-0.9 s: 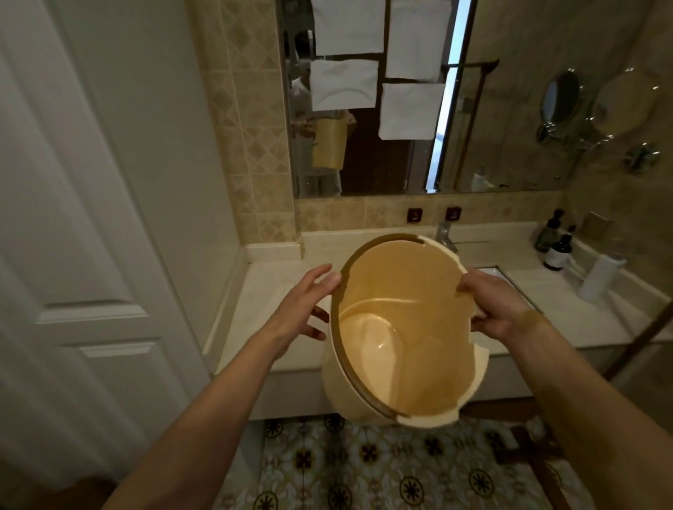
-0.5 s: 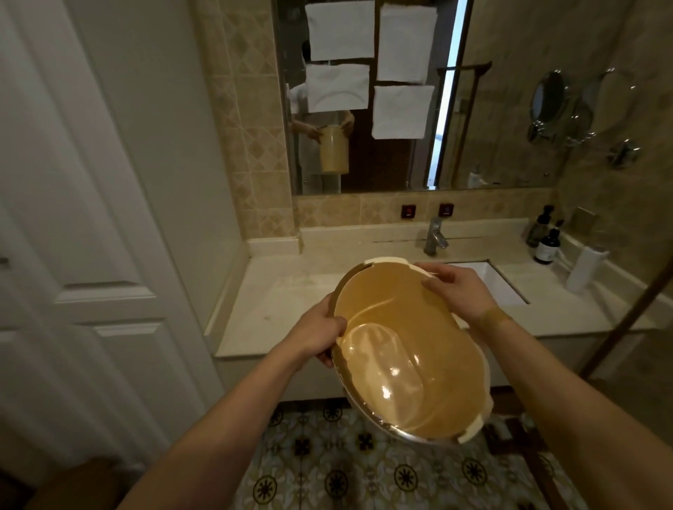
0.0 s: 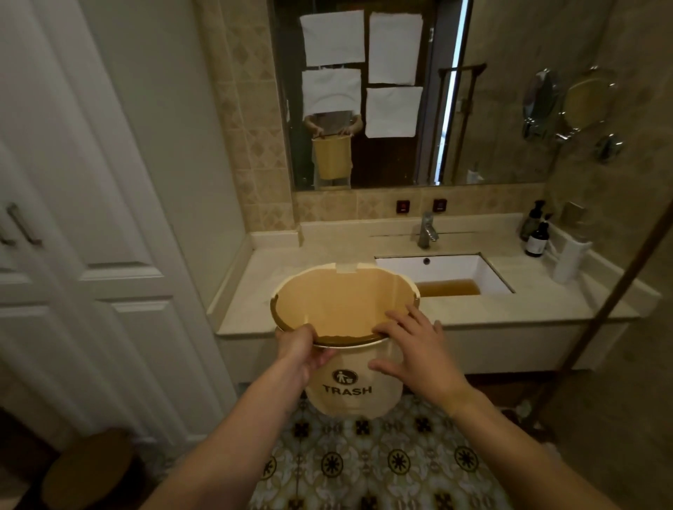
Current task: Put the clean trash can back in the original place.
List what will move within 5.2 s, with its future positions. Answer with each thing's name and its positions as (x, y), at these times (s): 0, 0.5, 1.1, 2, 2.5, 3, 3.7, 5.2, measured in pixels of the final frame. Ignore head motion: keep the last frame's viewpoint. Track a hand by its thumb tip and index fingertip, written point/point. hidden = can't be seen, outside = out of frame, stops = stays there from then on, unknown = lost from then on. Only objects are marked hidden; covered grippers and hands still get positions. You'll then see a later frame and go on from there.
cream inner trash bucket labeled TRASH: (347, 336) (348, 359) (168, 418) outside outside outside outside (80, 467)
brown oval trash can lid: (88, 470) (88, 470) (88, 470) (88, 470) (88, 470) (88, 470) (88, 470) (87, 419)
left hand: (315, 338)/(302, 325) (298, 328)/(272, 324) (62, 404)/(55, 389) outside outside outside (6, 495)/(9, 503) (61, 414)/(64, 411)
right hand: (368, 362)/(373, 332) (383, 363)/(400, 341) (185, 413)/(243, 312) outside outside outside outside (88, 484)/(108, 463)

